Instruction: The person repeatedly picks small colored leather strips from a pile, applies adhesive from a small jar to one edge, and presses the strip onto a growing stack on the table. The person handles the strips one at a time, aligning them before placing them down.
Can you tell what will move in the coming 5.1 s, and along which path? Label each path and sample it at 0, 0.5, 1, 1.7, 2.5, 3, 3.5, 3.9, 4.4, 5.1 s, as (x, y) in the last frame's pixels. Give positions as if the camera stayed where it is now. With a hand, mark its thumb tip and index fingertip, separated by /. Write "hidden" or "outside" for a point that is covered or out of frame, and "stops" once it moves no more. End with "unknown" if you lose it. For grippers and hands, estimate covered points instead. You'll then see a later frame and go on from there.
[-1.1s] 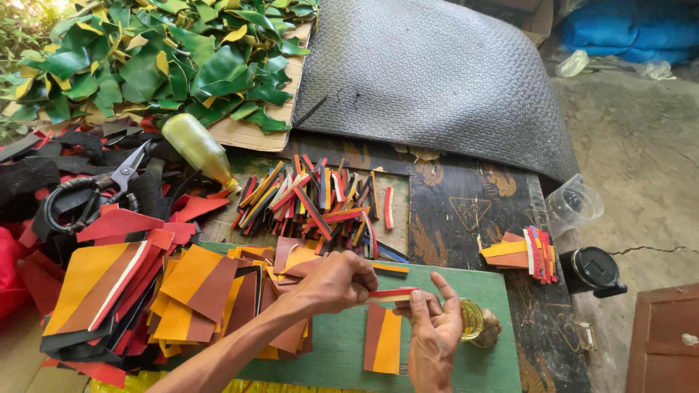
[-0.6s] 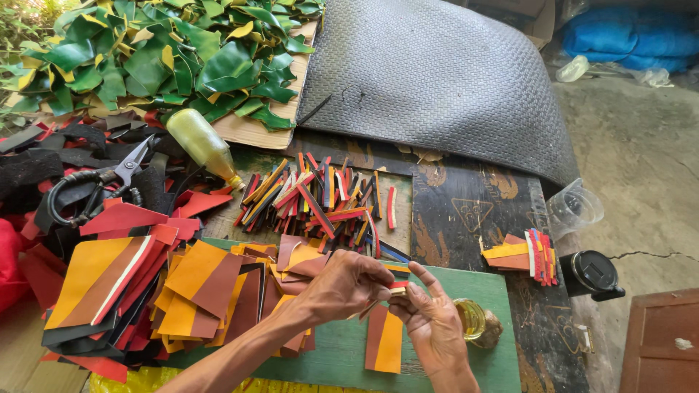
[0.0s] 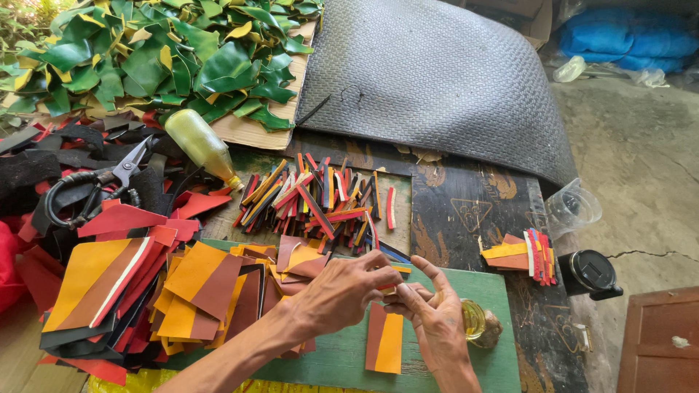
red and tan leather strip: (387, 293) (364, 285) (376, 278) (399, 305) (395, 299) stops
red and cream leather strip: (392, 284) (390, 277) (406, 256) stops
yellow and brown leather piece: (384, 341) (384, 341) (384, 341) (384, 341) (384, 341) (384, 341) (384, 341) (384, 341) (387, 343) (398, 348)
left hand: (377, 296)/(398, 280) (366, 261)/(364, 255) (351, 256)/(361, 251) (369, 287)/(372, 282) (369, 372)/(370, 363) (392, 383)/(390, 345) (394, 378)/(392, 342) (395, 360)/(390, 341) (383, 353)/(384, 344) (406, 374)/(406, 346)
right hand: (407, 286)/(413, 259) (406, 268)/(428, 242) (430, 335)/(429, 323) (386, 374)/(406, 337) (490, 345)/(456, 312) (498, 349)/(479, 334) (497, 345)/(473, 330) (495, 337)/(477, 329) (517, 354)/(505, 339) (433, 355)/(465, 319)

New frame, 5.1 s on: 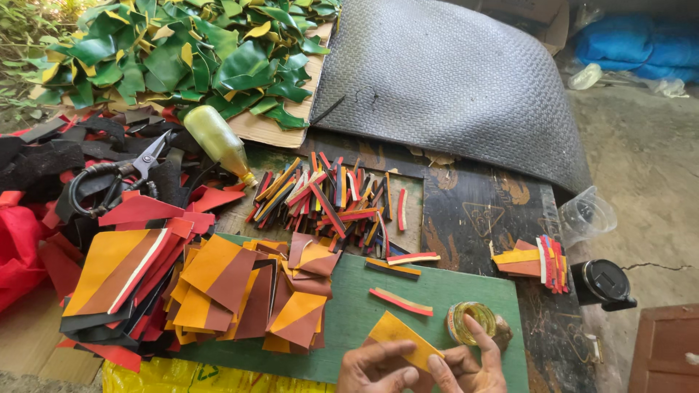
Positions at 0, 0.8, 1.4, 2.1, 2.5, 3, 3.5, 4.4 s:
yellow and brown leather piece: (402, 349) (396, 338) (393, 331) (395, 327) (399, 331) (398, 311) (420, 293) (513, 260)
left hand: (410, 376)/(410, 348) (407, 351)/(399, 322) (403, 343)/(395, 316) (406, 338)/(396, 311) (413, 345)/(403, 318) (408, 329)/(361, 268) (406, 280)/(407, 264) (495, 253)/(497, 241)
right hand: (436, 357)/(470, 322) (438, 368)/(439, 329) (435, 376)/(430, 351) (445, 379)/(440, 357) (437, 373)/(444, 331) (475, 389)/(460, 372) (495, 362)/(487, 341) (484, 359)/(471, 343)

